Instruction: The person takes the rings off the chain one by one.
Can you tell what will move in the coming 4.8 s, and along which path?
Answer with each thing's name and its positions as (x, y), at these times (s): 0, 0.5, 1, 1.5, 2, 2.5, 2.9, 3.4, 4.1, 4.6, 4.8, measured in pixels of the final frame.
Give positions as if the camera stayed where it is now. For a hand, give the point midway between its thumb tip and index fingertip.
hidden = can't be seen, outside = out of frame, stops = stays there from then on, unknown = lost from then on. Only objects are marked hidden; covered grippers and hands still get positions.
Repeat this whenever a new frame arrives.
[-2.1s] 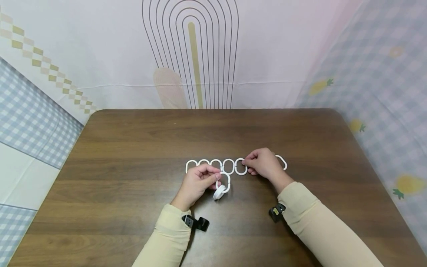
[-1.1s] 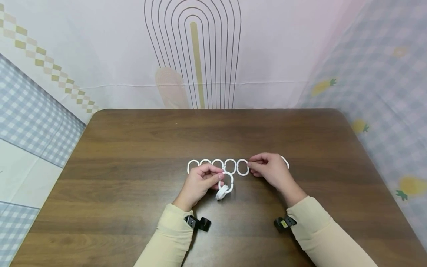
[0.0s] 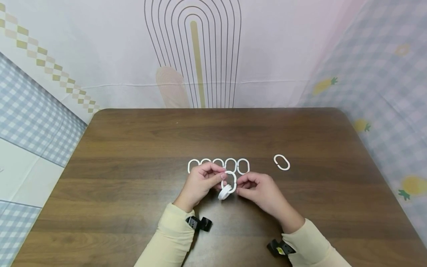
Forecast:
white oval plastic ring: hidden hidden (229, 194) (232, 189) (236, 184) (238, 182) (239, 182) (241, 183) (246, 180) (247, 174) (248, 173)
right hand: (237, 188) (233, 190) (236, 191) (237, 188) (241, 183) (244, 181) (244, 182) (245, 182) (250, 179) (253, 173) (253, 172)

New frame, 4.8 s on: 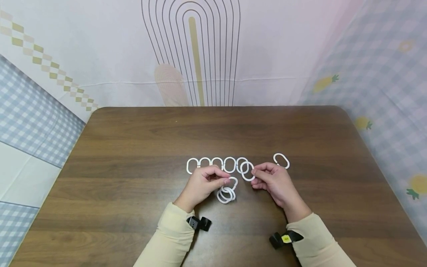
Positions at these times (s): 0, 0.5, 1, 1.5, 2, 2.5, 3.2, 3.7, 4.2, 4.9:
white oval plastic ring: (248, 171) (251, 165) (256, 165) stops
white oval plastic ring: hidden hidden hidden hidden hidden hidden hidden (233, 197) (239, 196) (243, 189)
right hand: (253, 171) (258, 167) (263, 165) (264, 163) (261, 166) (245, 181) (234, 192) (238, 194) (242, 198) (247, 182)

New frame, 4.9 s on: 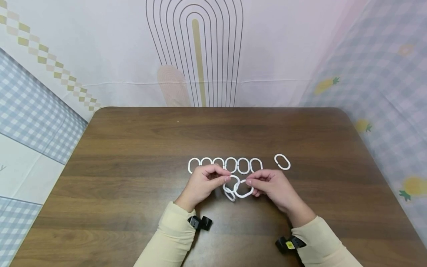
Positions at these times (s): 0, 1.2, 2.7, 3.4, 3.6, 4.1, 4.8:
white oval plastic ring: (244, 188) (248, 192) (262, 173) (268, 168) stops
right hand: (248, 182) (249, 182) (265, 175) (269, 172) stops

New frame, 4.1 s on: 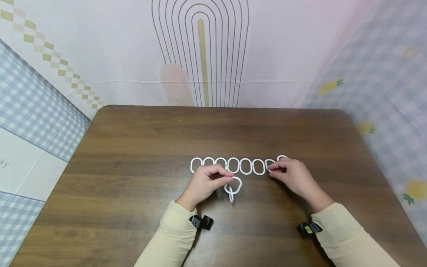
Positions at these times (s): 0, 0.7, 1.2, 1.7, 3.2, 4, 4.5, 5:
white oval plastic ring: (231, 195) (231, 196) (232, 196) (233, 196) (238, 191) (242, 186) stops
right hand: (270, 171) (270, 172) (265, 178) (248, 187) (241, 186) (244, 183) stops

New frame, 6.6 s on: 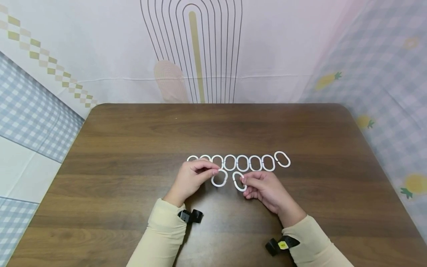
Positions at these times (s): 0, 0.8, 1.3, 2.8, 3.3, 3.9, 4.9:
white plastic ring chain: (220, 178) (193, 163) (184, 162) (179, 164) stops
left hand: (220, 170) (193, 155) (183, 153) (177, 157) (177, 158) (177, 157) (181, 155)

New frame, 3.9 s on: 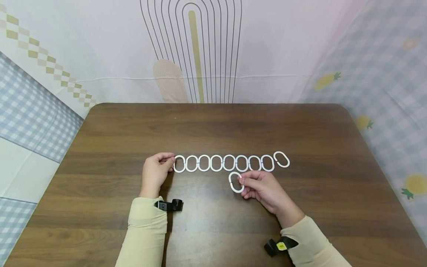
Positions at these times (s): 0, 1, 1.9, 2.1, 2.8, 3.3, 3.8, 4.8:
white oval plastic ring: (236, 182) (235, 183) (257, 176) (262, 176) (272, 171) (273, 165) stops
left hand: (176, 157) (181, 155) (185, 156) stops
right hand: (239, 181) (239, 182) (262, 174) (267, 174) (277, 167) (277, 162) stops

